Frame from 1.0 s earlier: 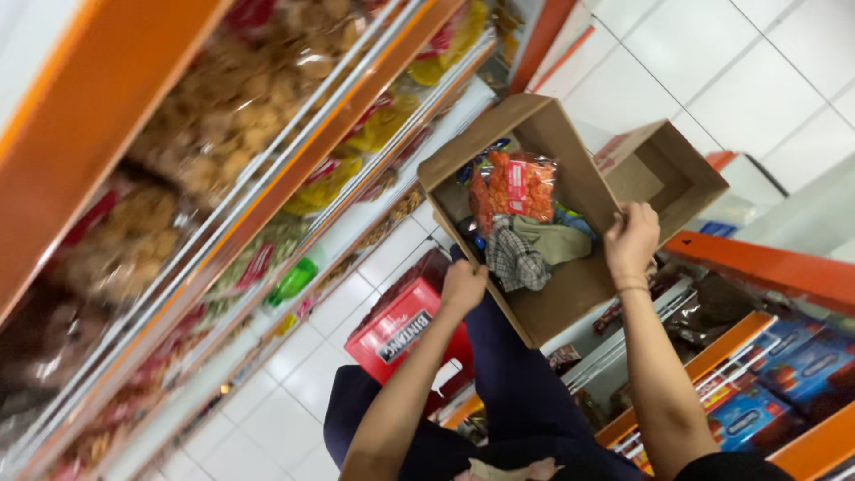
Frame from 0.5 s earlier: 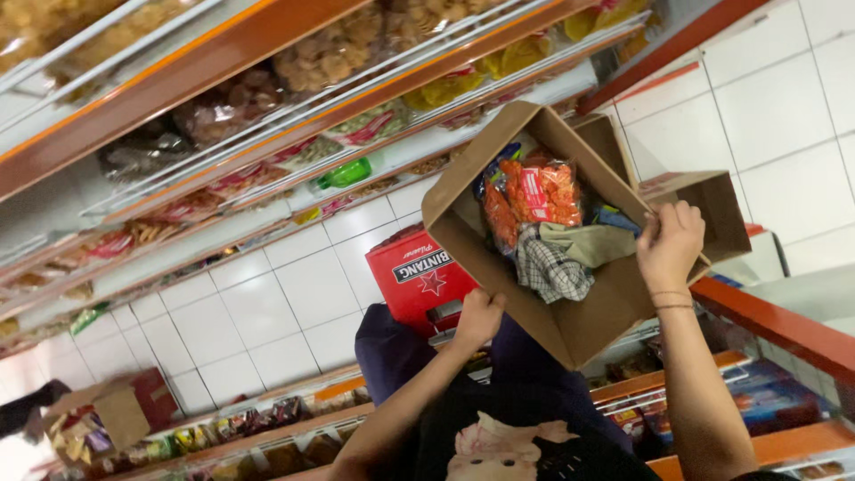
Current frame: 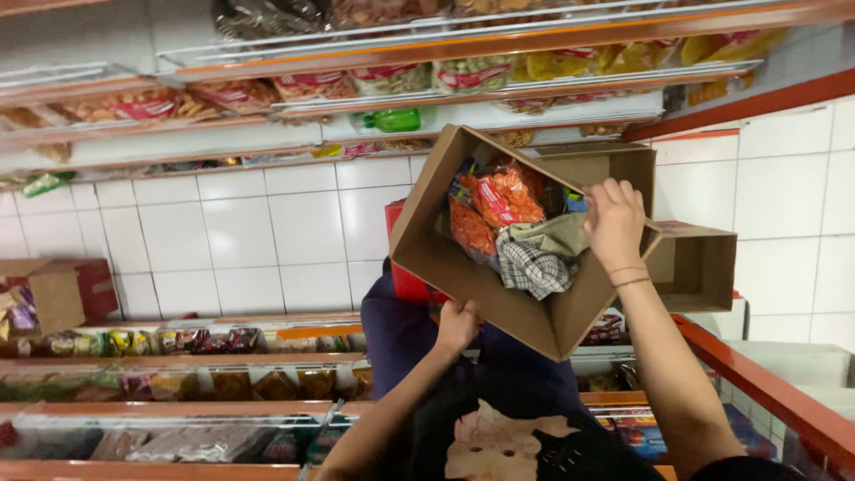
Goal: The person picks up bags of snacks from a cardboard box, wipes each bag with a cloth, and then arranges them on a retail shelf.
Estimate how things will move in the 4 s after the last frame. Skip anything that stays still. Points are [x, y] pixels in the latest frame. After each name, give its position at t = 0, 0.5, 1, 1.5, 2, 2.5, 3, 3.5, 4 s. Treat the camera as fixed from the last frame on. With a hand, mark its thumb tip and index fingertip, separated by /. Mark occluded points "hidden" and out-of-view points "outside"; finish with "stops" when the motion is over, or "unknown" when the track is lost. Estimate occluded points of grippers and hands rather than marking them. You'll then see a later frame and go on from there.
open cardboard box holding snack bags and cloths: [518, 240] [468, 221] [447, 178] [444, 159] [450, 167] [456, 165] [500, 167] [519, 183] [532, 177]
left hand: [476, 303]/[484, 312] [439, 290]/[448, 296] [392, 214]/[391, 226] [383, 137]/[376, 144] [411, 123]/[405, 122] [425, 124]/[412, 126] [482, 114]/[471, 114] [478, 136]/[472, 129] [475, 108]/[474, 100]
right hand: [590, 204]/[588, 195] [521, 168]/[516, 163] [509, 140]/[509, 133] [490, 169]/[496, 167] [476, 204]/[483, 202] [477, 215]/[482, 213] [504, 214]/[510, 216] [514, 219]/[521, 222] [506, 198]/[524, 200]

